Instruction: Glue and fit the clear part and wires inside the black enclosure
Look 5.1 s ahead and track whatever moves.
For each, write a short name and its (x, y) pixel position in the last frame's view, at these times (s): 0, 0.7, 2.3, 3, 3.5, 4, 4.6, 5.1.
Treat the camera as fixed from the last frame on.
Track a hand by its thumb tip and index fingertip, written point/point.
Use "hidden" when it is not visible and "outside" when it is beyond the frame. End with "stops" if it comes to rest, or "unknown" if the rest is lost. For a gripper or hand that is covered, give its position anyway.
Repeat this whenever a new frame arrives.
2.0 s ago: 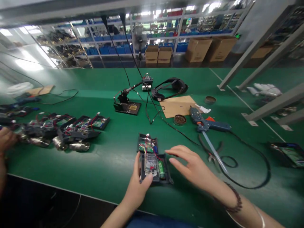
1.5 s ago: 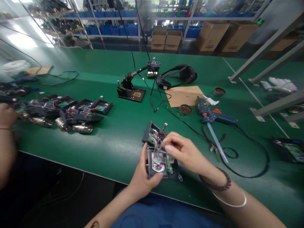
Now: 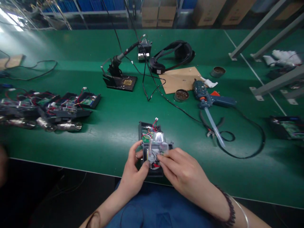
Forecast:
black enclosure with wired circuit board: (155, 154) (156, 155) (158, 156) (165, 153) (156, 153) (157, 155) (158, 161) (151, 157)
blue hot glue gun: (204, 96) (202, 97) hidden (222, 214) (233, 179) (201, 97) stops
clear plastic cover: (159, 144) (155, 140) (162, 141) (175, 140) (159, 136) (158, 138) (156, 146) (147, 160)
left hand: (148, 160)/(141, 142) (148, 160)/(138, 141) (158, 175)/(143, 142) (165, 171)/(152, 144) (157, 168)/(141, 141) (147, 161)/(143, 141) (152, 144)/(147, 144) (148, 141)/(149, 139)
right hand: (162, 160)/(156, 159) (208, 99)/(209, 94) unknown

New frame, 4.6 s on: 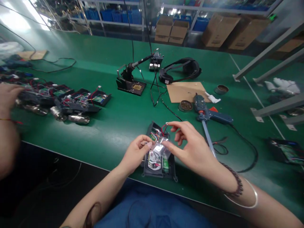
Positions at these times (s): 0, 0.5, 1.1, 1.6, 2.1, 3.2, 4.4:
black enclosure with wired circuit board: (160, 161) (154, 156) (153, 157) (154, 159) (154, 159) (156, 166) (158, 175)
clear plastic cover: (159, 147) (151, 157) (151, 157) (152, 158) (153, 159) (155, 173) (156, 180)
left hand: (156, 144)/(151, 144) (152, 142)/(152, 140) (144, 138)/(148, 137) (148, 146)/(156, 150) (140, 148)/(140, 153) (159, 168)/(159, 165) (161, 178)/(160, 169)
right hand: (164, 140)/(163, 133) (157, 162)/(152, 160) (159, 166)/(153, 161) (160, 163)/(153, 161) (159, 167)/(150, 165) (160, 166)/(163, 153) (159, 151)/(150, 143)

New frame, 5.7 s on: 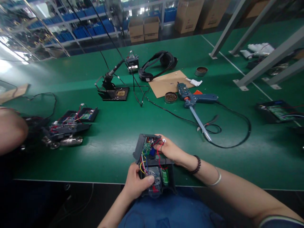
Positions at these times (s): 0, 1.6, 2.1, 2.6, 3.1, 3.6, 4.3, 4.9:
black enclosure with wired circuit board: (156, 174) hidden hidden hidden (257, 159) (257, 159) hidden hidden
black enclosure with wired circuit board: (72, 129) (68, 133) (135, 150) (156, 158) (155, 161) (157, 164) (155, 167) (157, 173)
clear plastic cover: hidden hidden (133, 142) (152, 153) (149, 159) (149, 157) (154, 161) (154, 163)
left hand: (155, 176)/(156, 173) (79, 137)/(63, 134) (129, 149)/(127, 143) (153, 166)/(143, 147) (156, 175)/(142, 149) (157, 178)/(143, 150) (144, 182)/(147, 175) (154, 182)/(151, 172)

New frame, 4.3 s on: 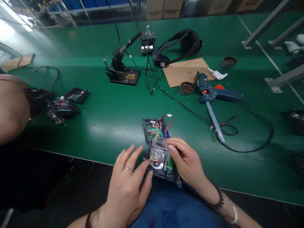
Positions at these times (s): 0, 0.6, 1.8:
black enclosure with wired circuit board: (161, 158) (162, 164) (161, 165)
left hand: (147, 171)/(151, 164) (157, 172)/(154, 162) (160, 177)/(149, 160)
right hand: (169, 145)/(163, 146) (172, 150)/(165, 151) (170, 151)/(164, 153)

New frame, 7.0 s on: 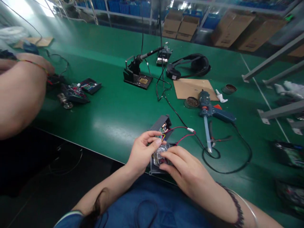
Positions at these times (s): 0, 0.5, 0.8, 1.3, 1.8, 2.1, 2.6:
black enclosure with wired circuit board: (162, 156) (159, 155) (160, 157) (164, 164) (164, 165) (164, 166) (163, 168)
clear plastic cover: (161, 154) (157, 155) (158, 158) (162, 168) (163, 169) (161, 171) (161, 174)
left hand: (166, 140)/(161, 136) (149, 142)/(147, 135) (154, 156)/(153, 159) (162, 163)/(163, 156) (165, 166)/(163, 160) (168, 165)/(164, 164) (166, 169)/(162, 165)
right hand: (164, 162)/(159, 158) (160, 167)/(156, 160) (161, 172)/(161, 168) (168, 161)/(170, 146) (166, 160)/(168, 149) (166, 160)/(168, 152) (166, 165)/(167, 155)

